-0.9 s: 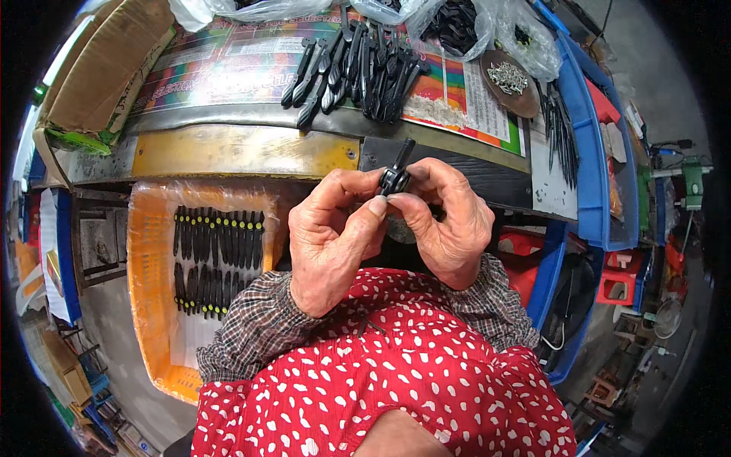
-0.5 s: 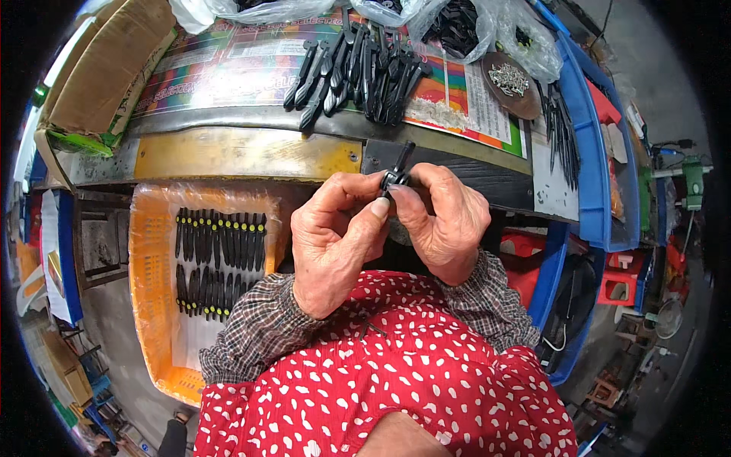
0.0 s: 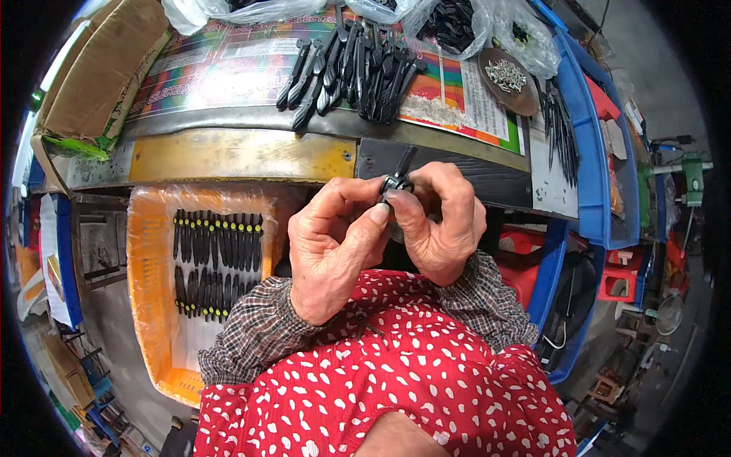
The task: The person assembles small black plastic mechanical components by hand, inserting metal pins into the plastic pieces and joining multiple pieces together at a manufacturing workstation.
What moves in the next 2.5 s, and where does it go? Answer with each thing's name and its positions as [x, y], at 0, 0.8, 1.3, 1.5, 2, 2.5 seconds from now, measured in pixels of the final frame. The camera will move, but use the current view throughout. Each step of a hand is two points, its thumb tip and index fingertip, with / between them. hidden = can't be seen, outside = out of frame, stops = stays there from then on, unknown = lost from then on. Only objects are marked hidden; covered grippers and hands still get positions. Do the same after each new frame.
right hand: [385, 194]/[414, 170] [390, 202]/[415, 174] [385, 199]/[411, 180] [384, 197]/[410, 181] [379, 197]/[406, 185] [376, 202]/[409, 169]

